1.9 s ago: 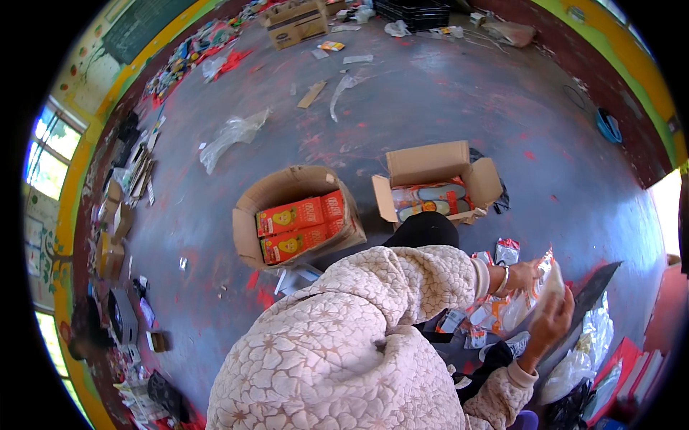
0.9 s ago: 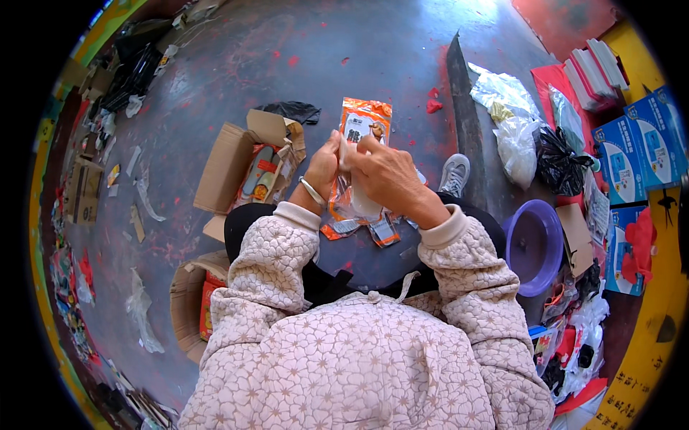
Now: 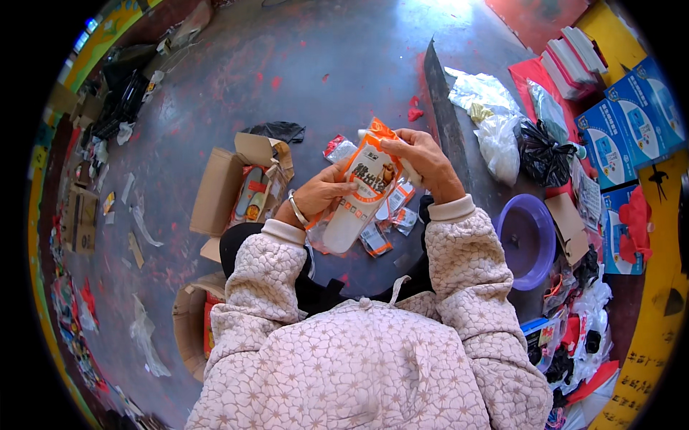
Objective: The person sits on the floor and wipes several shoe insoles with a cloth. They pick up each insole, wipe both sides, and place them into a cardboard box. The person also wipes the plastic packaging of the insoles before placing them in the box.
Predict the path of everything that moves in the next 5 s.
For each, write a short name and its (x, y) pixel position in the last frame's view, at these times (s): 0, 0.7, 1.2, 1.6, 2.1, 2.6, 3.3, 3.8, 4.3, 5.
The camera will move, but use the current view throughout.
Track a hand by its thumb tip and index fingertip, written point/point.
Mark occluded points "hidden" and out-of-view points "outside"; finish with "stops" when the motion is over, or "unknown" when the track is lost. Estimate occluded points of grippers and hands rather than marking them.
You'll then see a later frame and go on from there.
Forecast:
orange and clear insole package: (362, 188) (337, 128) (309, 140) (312, 141) (337, 171) (353, 178) (387, 104) (359, 136) stops
off-white wiping cloth: (407, 168) (404, 160) (361, 181) (394, 114) (408, 133) (396, 181) (380, 137) (340, 158) (415, 123) (426, 109)
left hand: (358, 187)/(365, 159) (258, 132)/(312, 106) (304, 132)/(312, 111) (307, 136)/(321, 116) (348, 185)/(360, 165) (356, 203)/(370, 188) (324, 140)/(362, 155) (295, 134)/(339, 130) unknown
right hand: (389, 136)/(384, 141) (409, 124)/(389, 125) (364, 142)/(355, 136) (399, 122)/(395, 116) (417, 109)/(404, 119) (371, 153)/(362, 158) (391, 130)/(388, 121) (347, 178)/(334, 166) (418, 122)/(414, 112) (432, 121)/(435, 121)

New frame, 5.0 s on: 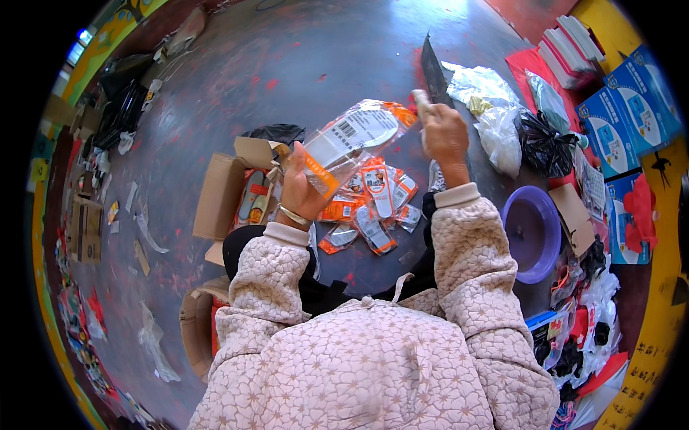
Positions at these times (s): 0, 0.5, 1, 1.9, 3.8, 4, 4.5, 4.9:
orange and clear insole package: (353, 140) (346, 128) (362, 129) (364, 125) (353, 180) (349, 169) (341, 158) (302, 136)
off-white wiping cloth: (421, 104) (373, 168) (390, 173) (401, 171) (346, 135) (385, 121) (375, 132) (379, 170)
left hand: (294, 141)/(335, 131) (308, 145)/(331, 128) (343, 167)/(350, 161) (349, 157)/(364, 160) (348, 198)/(358, 161) (344, 183)/(348, 150) (336, 169)/(337, 141) (302, 145)/(295, 127)
right hand: (428, 116)/(431, 116) (353, 138)/(350, 142) (367, 154)/(361, 149) (378, 158)/(371, 150) (365, 140)/(367, 139) (389, 128)/(393, 125) (381, 131)/(388, 133) (380, 137)/(370, 158)

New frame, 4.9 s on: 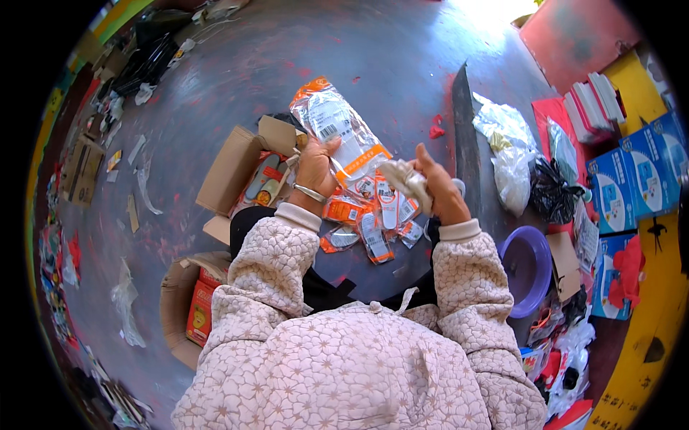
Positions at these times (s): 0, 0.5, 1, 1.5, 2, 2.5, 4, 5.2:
orange and clear insole package: (339, 130) (364, 133) (356, 118) (373, 134) (393, 161) (393, 163) (398, 154) (403, 126)
off-white wiping cloth: (405, 181) (396, 191) (416, 166) (441, 145) (422, 189) (421, 186) hidden (418, 175)
left hand: (338, 138)/(334, 119) (328, 122)/(352, 114) (367, 153)/(376, 138) (377, 175)/(390, 154) (383, 187)/(397, 179) (363, 150)/(357, 130) (360, 167)/(372, 146) (386, 155)/(386, 122)
right hand: (413, 150)/(398, 167) (390, 158)/(381, 165) (423, 144)/(414, 151) (440, 136)/(441, 141) (405, 153)/(395, 153) (412, 148)/(408, 157) (456, 134)/(460, 137) (422, 144)/(414, 142)

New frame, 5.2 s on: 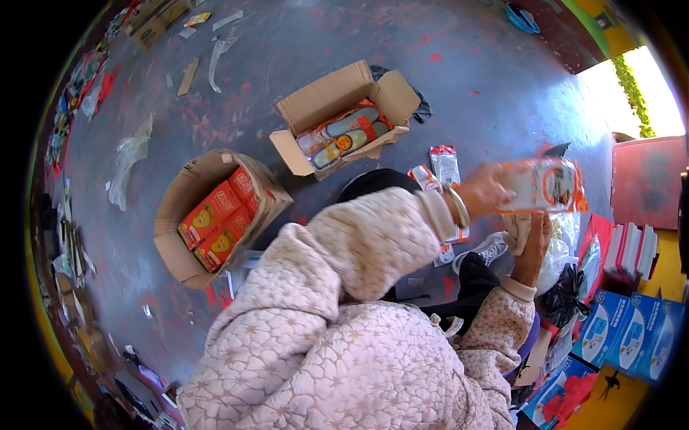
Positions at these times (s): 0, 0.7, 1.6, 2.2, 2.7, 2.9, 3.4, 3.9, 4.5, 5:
orange and clear insole package: (535, 186) (323, 127) (327, 130) (348, 128) stops
off-white wiping cloth: (517, 230) (497, 217) (495, 218) (523, 219) (447, 217) (436, 234) (425, 225) (433, 216) (493, 149) (448, 245)
left hand: (512, 200)/(526, 172) (307, 139)/(302, 134) (314, 158)/(320, 144) (435, 128)/(439, 115) (442, 216)/(454, 207) (439, 221)/(458, 211) (430, 228)/(448, 217) (434, 227)/(455, 214) (502, 147)/(496, 139) (478, 258)/(455, 249)
right hand: (538, 211)/(530, 202) (512, 204)/(504, 203) (509, 205)/(502, 206) (544, 208)/(530, 209) (458, 218)/(460, 220) (448, 225)/(450, 230) (433, 222)/(433, 228) (446, 213)/(442, 216) (527, 175)/(519, 162) (492, 320)/(484, 322)

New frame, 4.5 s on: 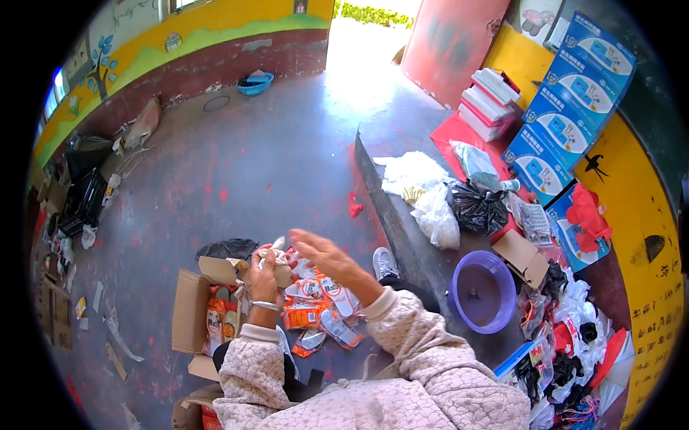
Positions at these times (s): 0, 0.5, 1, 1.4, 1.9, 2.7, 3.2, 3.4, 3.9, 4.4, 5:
off-white wiping cloth: (273, 255) (332, 328) (348, 356) (341, 367) (341, 366) (326, 312) (331, 313) (331, 314) (338, 321) (312, 293) (319, 285)
left hand: (273, 249)/(270, 244) (355, 314)/(342, 323) (370, 346)/(356, 345) (361, 362)/(350, 356) (359, 367)/(355, 359) (317, 294)/(325, 297) (321, 297)/(328, 301) (323, 299)/(329, 303) (331, 306)/(336, 310) (290, 276)/(312, 276) (319, 285)/(324, 266)
right hand: (302, 244)/(296, 237) (428, 320)/(429, 324) (403, 326)/(409, 328) (409, 340)/(418, 345) (420, 333)/(425, 336) (398, 302)/(398, 301) (392, 306)/(394, 303) (390, 306)/(391, 305) (384, 313)/(384, 312) (383, 260)/(381, 264) (328, 263)/(329, 260)

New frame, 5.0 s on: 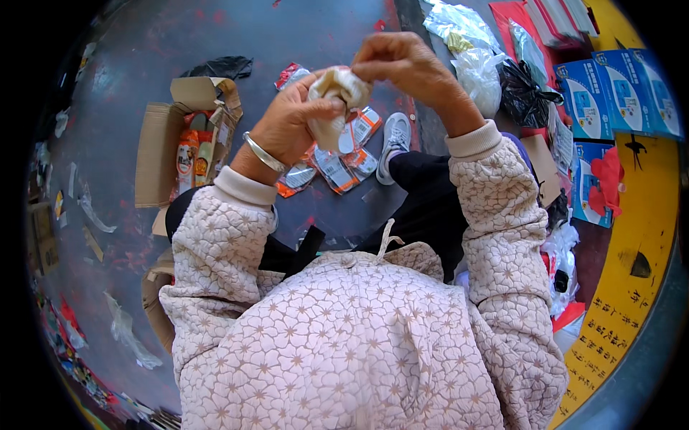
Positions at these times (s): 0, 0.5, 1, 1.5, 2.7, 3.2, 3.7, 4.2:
off-white wiping cloth: (336, 102) (325, 86) (349, 79) (340, 83) (365, 53) (412, 106) (410, 123) (400, 114)
left hand: (338, 99)/(350, 76) (312, 79)/(318, 72) (312, 80)/(319, 79) (300, 78)/(309, 79) (328, 81)/(308, 49) (300, 123)/(300, 111) (302, 121)/(305, 115) (306, 121)/(308, 117)
right hand: (357, 72)/(358, 70) (343, 62)/(332, 69) (379, 52)/(362, 58) (369, 50)/(352, 60) (371, 52)/(360, 46) (418, 111)/(419, 107) (415, 126)/(414, 122) (409, 116)/(407, 114)

